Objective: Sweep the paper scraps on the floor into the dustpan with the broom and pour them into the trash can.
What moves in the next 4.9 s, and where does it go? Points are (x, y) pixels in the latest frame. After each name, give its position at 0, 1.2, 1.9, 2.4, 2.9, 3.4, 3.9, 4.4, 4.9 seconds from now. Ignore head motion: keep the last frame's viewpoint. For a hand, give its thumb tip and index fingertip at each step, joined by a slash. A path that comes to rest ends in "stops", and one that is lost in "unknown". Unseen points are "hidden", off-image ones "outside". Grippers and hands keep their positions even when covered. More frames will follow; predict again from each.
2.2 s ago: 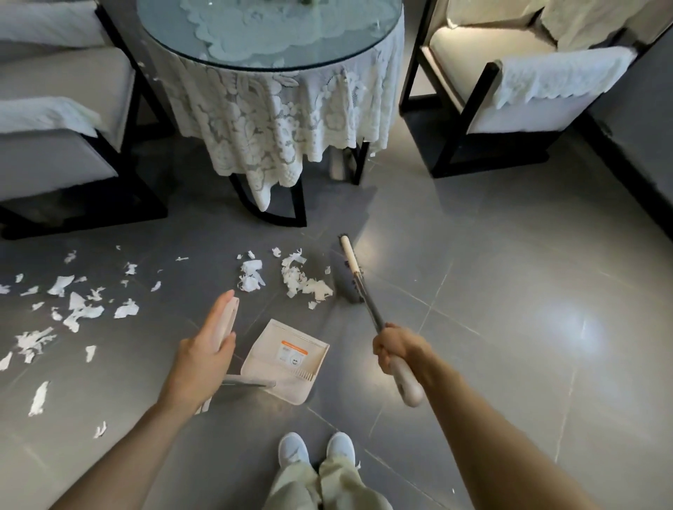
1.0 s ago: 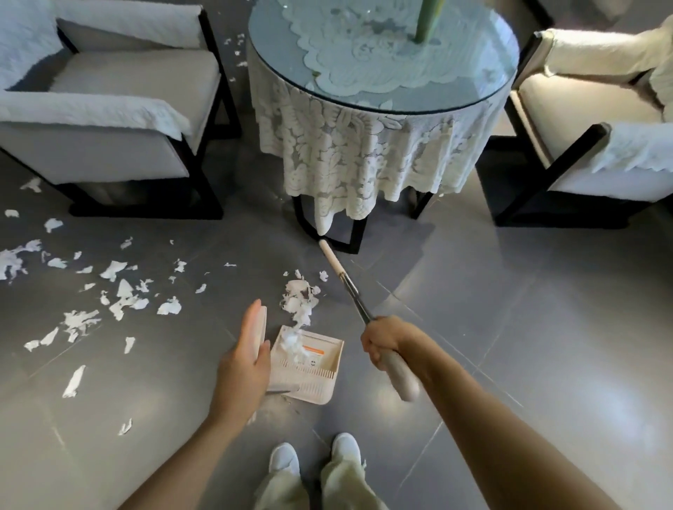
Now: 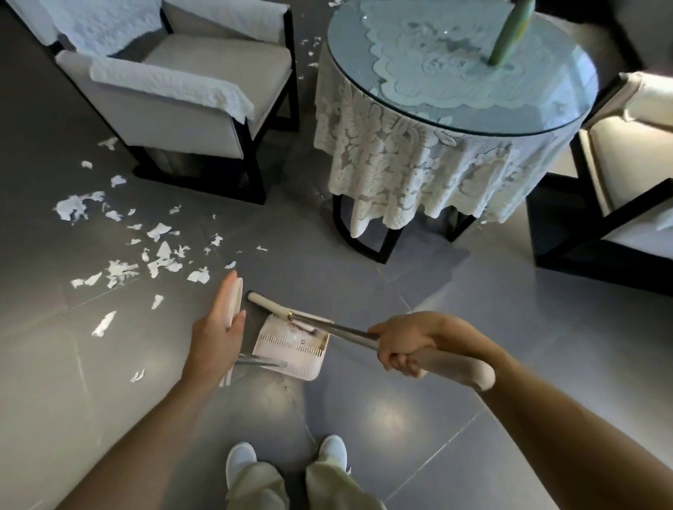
broom with metal pole and white grip: (331, 329) (251, 404) (106, 395) outside outside outside outside (60, 206) outside
beige long-handled dustpan: (290, 347) outside outside outside outside outside outside outside outside
pile of white paper scraps: (301, 330) outside outside outside outside outside outside outside outside
left hand: (241, 313)/(235, 273) outside outside outside outside outside outside outside outside
right hand: (389, 361)/(368, 353) (256, 465)/(236, 479) (74, 484)/(97, 443) outside outside outside outside (29, 237)/(53, 236) outside

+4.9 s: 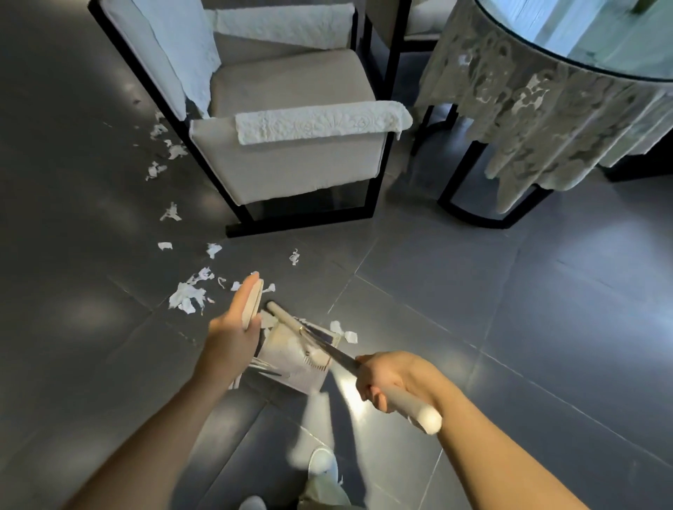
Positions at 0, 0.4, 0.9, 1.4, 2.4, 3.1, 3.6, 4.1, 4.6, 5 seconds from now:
broom with metal pole and white grip: (331, 351) (334, 344) (315, 406) (87, 402) outside (35, 300) (143, 246) outside (10, 243) outside
beige long-handled dustpan: (296, 356) (269, 396) (150, 469) outside outside outside outside outside outside outside
pile of white paper scraps: (310, 347) (266, 376) (154, 442) outside outside outside outside outside outside outside
left hand: (256, 316)/(258, 272) (213, 367)/(212, 319) (77, 449)/(73, 405) outside outside outside outside outside outside outside
right hand: (368, 386)/(354, 385) (382, 386)/(359, 371) (320, 448)/(313, 456) (106, 441)/(93, 438) outside (0, 355)/(27, 336) (120, 279)/(142, 275) outside outside/(18, 274) outside

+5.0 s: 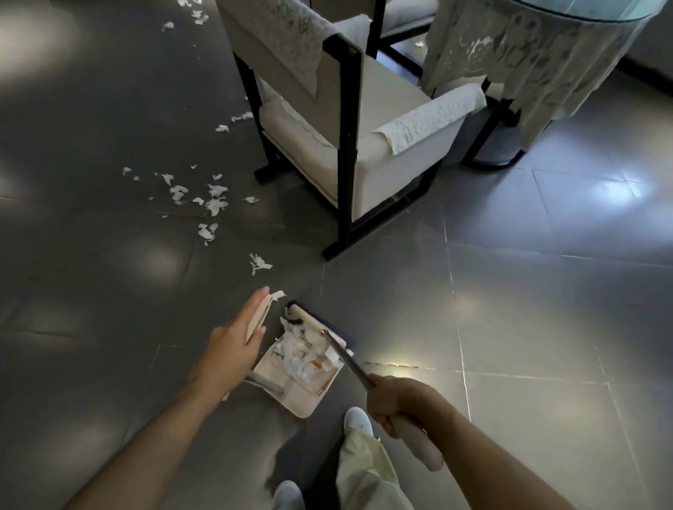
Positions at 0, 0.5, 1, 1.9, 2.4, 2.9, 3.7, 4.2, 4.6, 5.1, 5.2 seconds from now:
broom with metal pole and white grip: (350, 363) (287, 386) (240, 264) (96, 352) outside outside outside outside outside outside outside
beige long-handled dustpan: (299, 373) (231, 418) (165, 347) (59, 340) outside outside outside outside outside outside outside
pile of white paper scraps: (303, 355) (234, 399) (165, 328) (63, 323) outside outside outside outside outside outside outside
left hand: (263, 325)/(267, 282) (175, 371)/(166, 327) (94, 322)/(82, 282) (10, 309)/outside outside outside outside outside outside outside outside
right hand: (382, 414)/(368, 407) (335, 427)/(321, 424) (268, 304)/(261, 308) (140, 381)/(122, 379) (37, 205)/(44, 203) outside outside outside outside outside outside

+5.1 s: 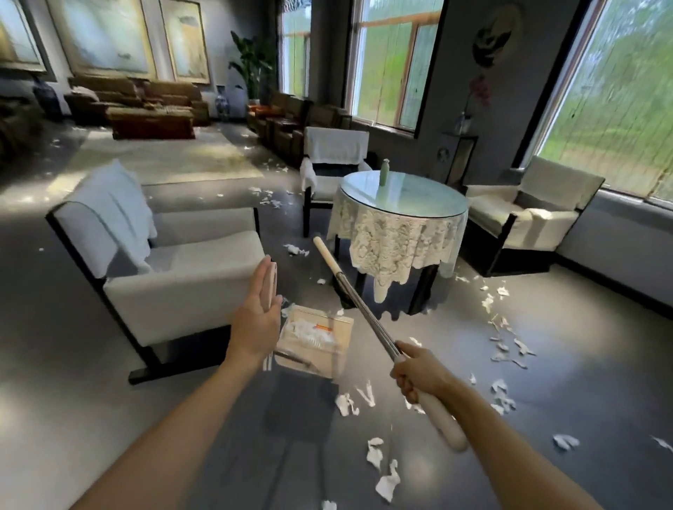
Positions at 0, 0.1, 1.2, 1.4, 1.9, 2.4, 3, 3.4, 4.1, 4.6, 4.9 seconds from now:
broom with metal pole and white grip: (366, 313) (354, 283) (291, 153) (281, 145) (269, 127) (267, 119) (277, 118) (290, 114) (319, 114) (336, 114) (342, 116)
beige long-handled dustpan: (313, 343) (310, 302) (281, 156) (273, 149) (255, 129) (249, 115) (260, 108) (274, 104) (307, 105) (328, 104) (338, 104)
pile of white paper scraps: (312, 333) (310, 295) (280, 157) (272, 150) (254, 130) (248, 116) (260, 107) (275, 103) (307, 104) (328, 103) (338, 104)
left hand: (276, 297)/(268, 257) (282, 262)/(272, 230) (263, 146)/(258, 136) (259, 142)/(254, 133) (245, 124)/(242, 115) (240, 111)/(238, 104) (255, 104)/(254, 98) (272, 101)/(271, 94) (306, 103)/(307, 98) (327, 104)/(328, 98) (337, 107)/(339, 101)
right hand: (396, 378)/(384, 351) (378, 334)/(370, 311) (300, 165)/(298, 163) (291, 158)/(288, 154) (276, 138)/(274, 135) (270, 128)/(269, 125) (273, 123)/(277, 124) (284, 118)/(290, 119) (313, 117)/(318, 118) (330, 117)/(335, 118) (336, 118)/(340, 120)

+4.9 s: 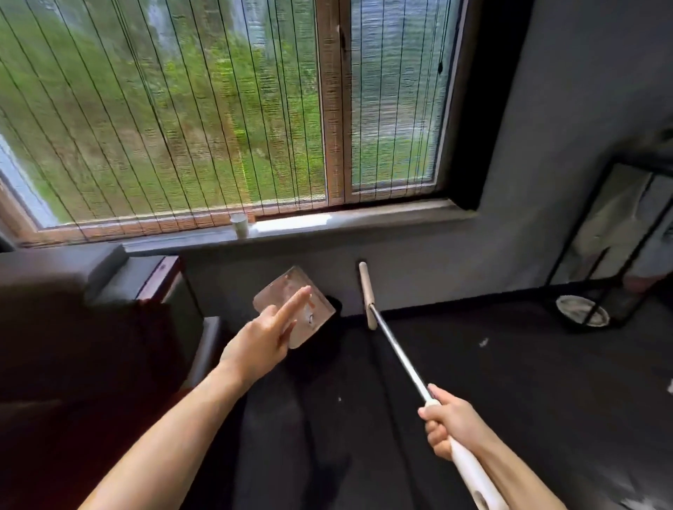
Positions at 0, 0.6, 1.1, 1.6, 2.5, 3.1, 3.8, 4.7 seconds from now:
broom with metal pole and white grip: (397, 350) (385, 309) (370, 299) (379, 304) (399, 324) (400, 333) (414, 343) hidden
beige long-handled dustpan: (293, 305) (293, 269) (297, 272) (294, 269) (314, 284) (320, 284) (301, 368) hidden
pile of white paper scraps: (308, 313) (308, 271) (310, 283) (303, 278) (326, 298) (326, 304) (326, 314) hidden
left hand: (288, 328)/(304, 286) (303, 323)/(333, 296) (325, 333)/(305, 335) (333, 341)/(312, 335) (334, 420)/(313, 396) (328, 429)/(305, 411) (336, 291)/(318, 256) unknown
right hand: (419, 423)/(423, 386) (397, 361)/(406, 338) (379, 338)/(387, 320) (387, 343)/(395, 325) (406, 366)/(414, 346) (408, 376)/(414, 357) (420, 394)/(432, 369) unknown

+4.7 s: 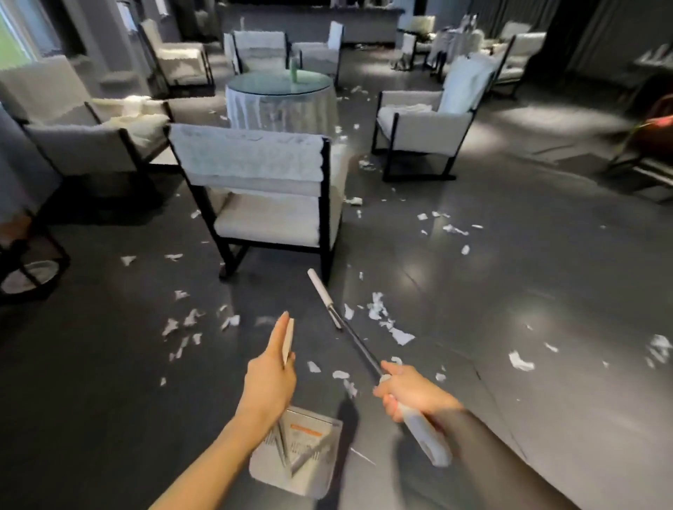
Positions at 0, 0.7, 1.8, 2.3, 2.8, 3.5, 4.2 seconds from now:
broom with metal pole and white grip: (355, 339) (548, 227) (573, 110) (558, 90) (532, 68) (498, 51) (466, 44)
beige long-handled dustpan: (297, 452) (508, 258) (552, 122) (545, 99) (528, 74) (495, 56) (464, 49)
left hand: (286, 354)/(284, 309) (493, 189)/(489, 167) (550, 91)/(551, 79) (544, 74)/(545, 65) (525, 53)/(524, 45) (490, 40)/(488, 34) (456, 35)/(453, 30)
right hand: (377, 395)/(377, 366) (563, 253)/(558, 242) (576, 122)/(578, 118) (562, 99)/(563, 94) (537, 74)/(536, 72) (502, 57)/(501, 55) (472, 46)/(469, 47)

